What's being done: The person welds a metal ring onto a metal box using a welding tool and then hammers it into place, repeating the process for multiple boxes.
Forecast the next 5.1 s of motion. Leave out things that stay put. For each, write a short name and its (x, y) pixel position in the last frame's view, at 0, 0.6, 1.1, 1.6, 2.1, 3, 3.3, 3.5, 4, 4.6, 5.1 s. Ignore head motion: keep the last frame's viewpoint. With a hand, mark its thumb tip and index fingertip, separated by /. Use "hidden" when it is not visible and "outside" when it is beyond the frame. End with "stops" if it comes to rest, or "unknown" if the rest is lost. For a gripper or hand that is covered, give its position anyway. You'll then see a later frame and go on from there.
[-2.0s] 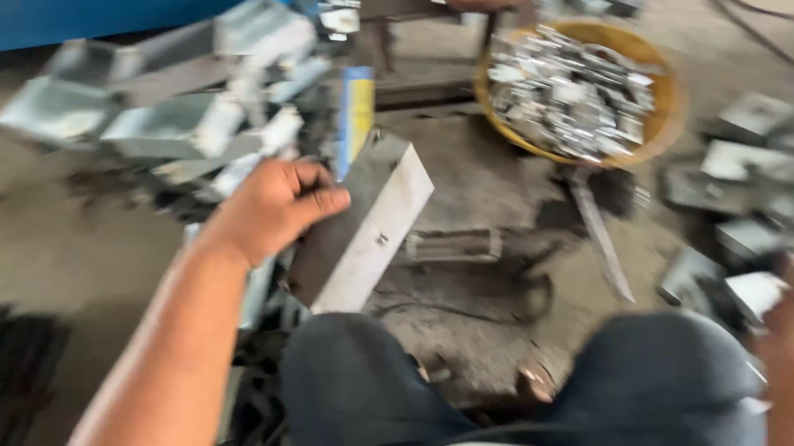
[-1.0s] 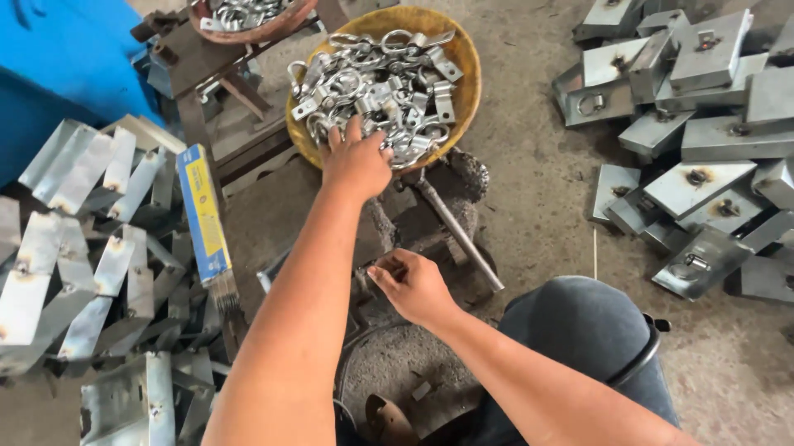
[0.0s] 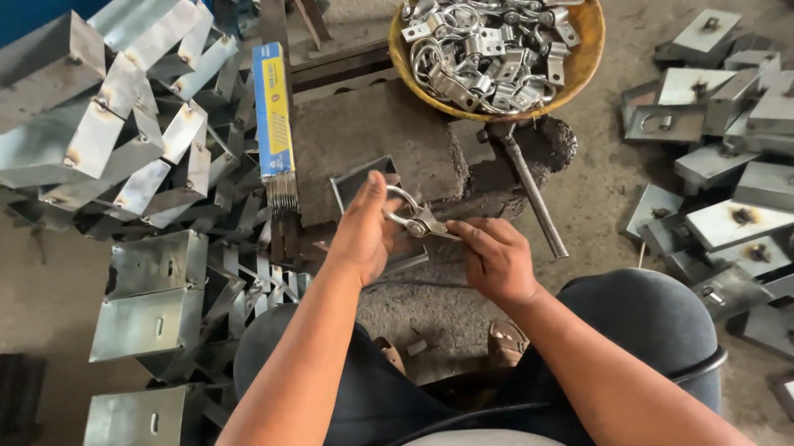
slotted metal box: (376, 213) (376, 213) (376, 213) (389, 227) (396, 221) (399, 227) (396, 229) (394, 234) (356, 180) stops
metal ring with bracket: (409, 214) (358, 199) (357, 200) (358, 199) (367, 208) (367, 221) (367, 221) (383, 225) (351, 177) (353, 167) (353, 167)
metal hammer: (527, 183) (522, 169) (493, 180) (609, 257) (529, 244) (438, 231) (427, 225) (472, 192) (519, 173) (523, 203) (523, 203)
small metal pin: hidden hidden hidden hidden hidden hidden (373, 175) (372, 176) hidden hidden (352, 164)
left hand: (376, 181)/(394, 182) (370, 172)/(364, 172) (373, 173)/(365, 168) (373, 171)/(374, 166) (370, 183)/(362, 163) (360, 191)/(364, 177) (366, 187)/(361, 178) (369, 186)/(356, 179) (380, 227)/(366, 203) (359, 171)/(357, 163) (355, 166)/(350, 159)
right hand: (470, 241)/(450, 223) (524, 207)/(538, 174) (504, 232)/(523, 205) (528, 263)/(533, 235) (540, 273)/(550, 236) (456, 286)/(462, 254) (472, 273)/(483, 242) (517, 236)/(527, 207) (550, 217)/(552, 189) (738, 272)/(768, 289) (760, 311)/(757, 331)

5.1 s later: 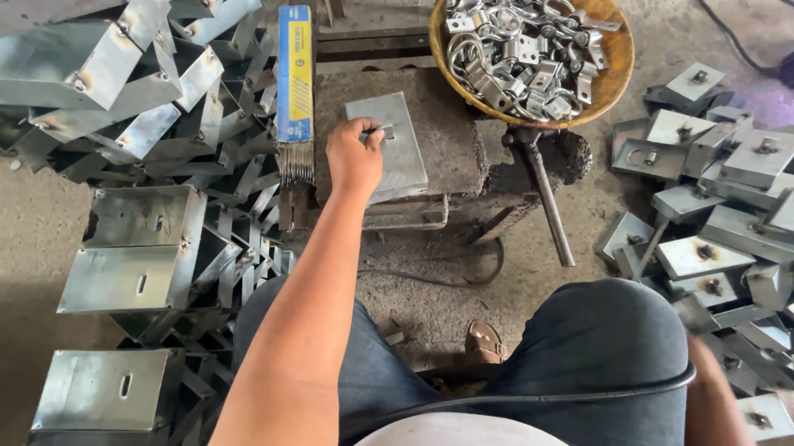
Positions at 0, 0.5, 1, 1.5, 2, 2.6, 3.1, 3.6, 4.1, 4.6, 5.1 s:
welding electrode holder with rod: hidden (744, 204) (518, 165) (503, 180) (499, 183) (499, 184) (503, 187) (501, 184) (500, 185) (495, 186) (493, 186)
small metal pin: (376, 129) (371, 129) (362, 126) (359, 131) (358, 131) (360, 132) (362, 132) (361, 132) (360, 131) hidden hidden
left hand: (378, 132)/(375, 124) (372, 132)/(373, 127) (366, 128)/(365, 125) (365, 127)/(363, 123) (365, 127)/(363, 123) (365, 140)/(366, 116) (368, 128)/(365, 123) (359, 129)/(356, 121) (367, 129)/(362, 126) (370, 125)/(361, 121) (364, 132)/(350, 118)
right hand: (717, 326)/(711, 344) (764, 191)/(757, 190) (488, 183)/(522, 155) (475, 196)/(501, 161) (471, 196)/(498, 162) (473, 199)/(494, 168) (475, 202)/(499, 169) (473, 201)/(497, 176) stops

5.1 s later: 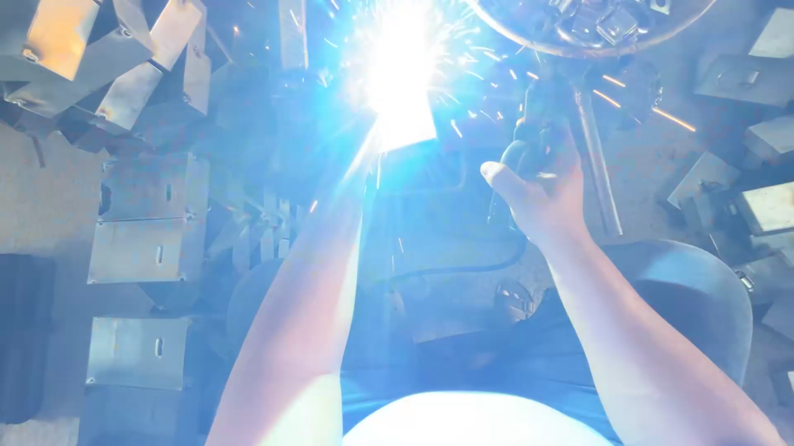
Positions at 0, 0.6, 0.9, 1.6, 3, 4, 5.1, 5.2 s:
slotted metal box: (395, 94) (395, 94) (395, 94) (391, 97) (392, 108) (402, 126) stops
metal ring with bracket: (389, 82) (389, 82) (389, 84) (388, 90) (381, 133) (392, 122) stops
welding electrode holder with rod: (525, 146) (524, 147) (525, 146) (562, 130) (590, 142) (537, 144) (535, 150) (531, 151)
small metal pin: hidden (364, 86) hidden hidden hidden hidden (395, 256) (396, 257)
left hand: (376, 85)/(357, 70) (373, 85)/(371, 83) (382, 82)/(368, 73) (357, 78)/(350, 68) (325, 163)/(403, 154) (335, 190)/(293, 144) (412, 266)/(406, 249) (411, 267)/(406, 250)
right hand: (494, 163)/(526, 127) (487, 166)/(518, 126) (488, 167)/(519, 128) (526, 138)/(560, 111) (567, 129)/(604, 98) (498, 161)/(549, 128) (506, 165)/(553, 140) (497, 170)/(546, 140)

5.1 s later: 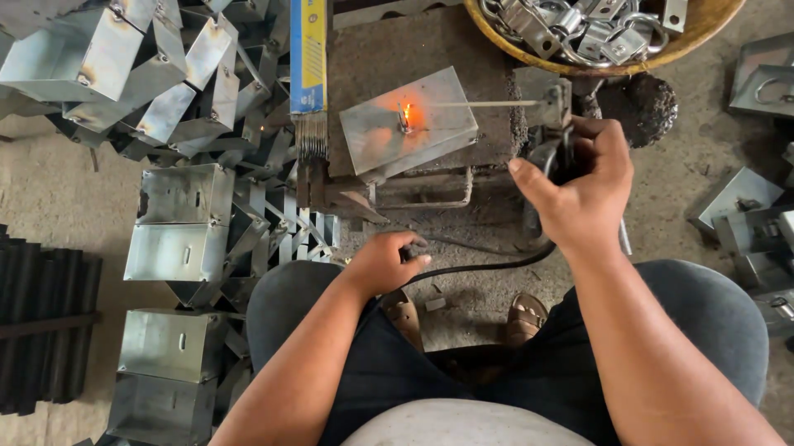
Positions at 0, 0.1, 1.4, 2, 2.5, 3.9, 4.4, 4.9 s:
welding electrode holder with rod: (548, 146) (544, 148) (543, 148) (544, 142) (558, 140) (536, 146) (536, 147) (496, 160)
right hand: (519, 161)/(567, 137) (510, 166)/(560, 137) (511, 161)/(562, 136) (514, 164)/(564, 130) (521, 156)/(569, 128) (498, 162)/(550, 133) (503, 164)/(547, 132) (479, 187)/(519, 151)

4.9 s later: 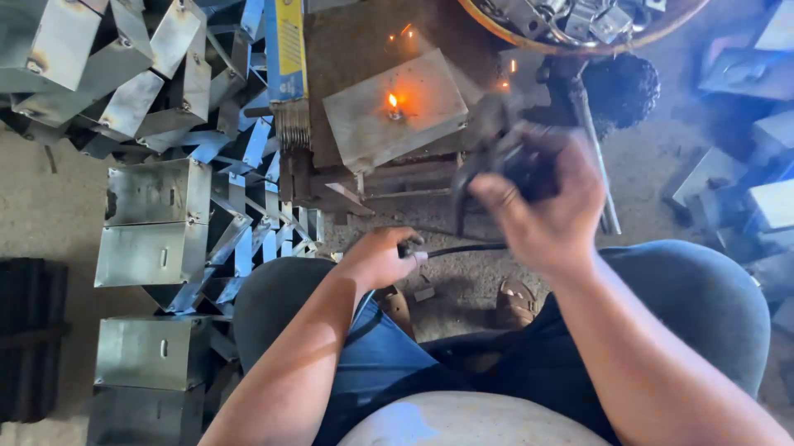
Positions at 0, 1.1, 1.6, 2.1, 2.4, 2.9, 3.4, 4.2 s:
slotted metal box: (396, 109) (396, 109) (396, 109) (396, 109) (396, 109) (396, 109) (396, 109) (363, 111)
metal ring with bracket: (395, 110) (395, 110) (395, 110) (395, 110) (395, 110) (395, 110) (395, 110) (389, 135)
welding electrode holder with rod: (494, 159) (420, 207) (419, 209) (421, 205) (419, 204) (438, 197) outside hidden
left hand: (424, 258)/(417, 239) (427, 269)/(431, 242) (430, 270)/(430, 248) (434, 267)/(432, 243) (433, 266)/(433, 240) (430, 257)/(434, 229) (377, 154)/(310, 80) (358, 174)/(396, 62)
right hand: (477, 185)/(516, 149) (404, 218)/(419, 183) (401, 215)/(413, 179) (403, 221)/(420, 183) (401, 216)/(415, 182) (407, 208)/(424, 176) outside (676, 357)/(660, 357)

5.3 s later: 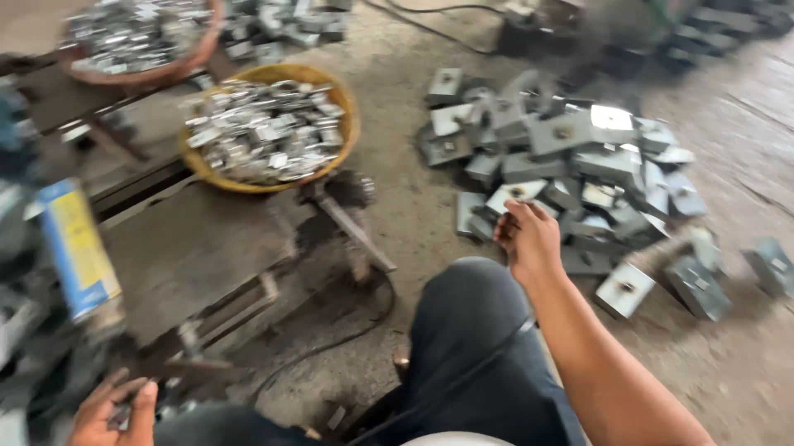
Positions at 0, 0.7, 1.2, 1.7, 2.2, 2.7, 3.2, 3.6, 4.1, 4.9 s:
metal hammer: (347, 225) (347, 225) (347, 225) (347, 225) (347, 225) (343, 216) (227, 264) (215, 274) (229, 283) (341, 232)
slotted metal box: hidden outside outside (139, 315) (254, 295) (197, 270) (186, 256) (180, 255) (183, 258) (236, 290)
small metal pin: (124, 409) (346, 268) hidden hidden hidden hidden hidden hidden hidden (193, 349)
left hand: (155, 380)/(143, 373) outside outside (109, 306)/(116, 311) (242, 341)/(241, 320) (137, 252)/(142, 263) (120, 226)/(134, 230) (120, 225)/(130, 225) (116, 230)/(125, 233) (269, 352)/(264, 348)
right hand: (513, 205)/(511, 207) (337, 227)/(339, 231) (323, 232)/(323, 232) (319, 255)/(318, 254) (337, 254)/(340, 246) (359, 241)/(362, 214) (274, 282)/(273, 250) (270, 289)/(263, 260) (274, 294)/(269, 265) (336, 250)/(339, 245)

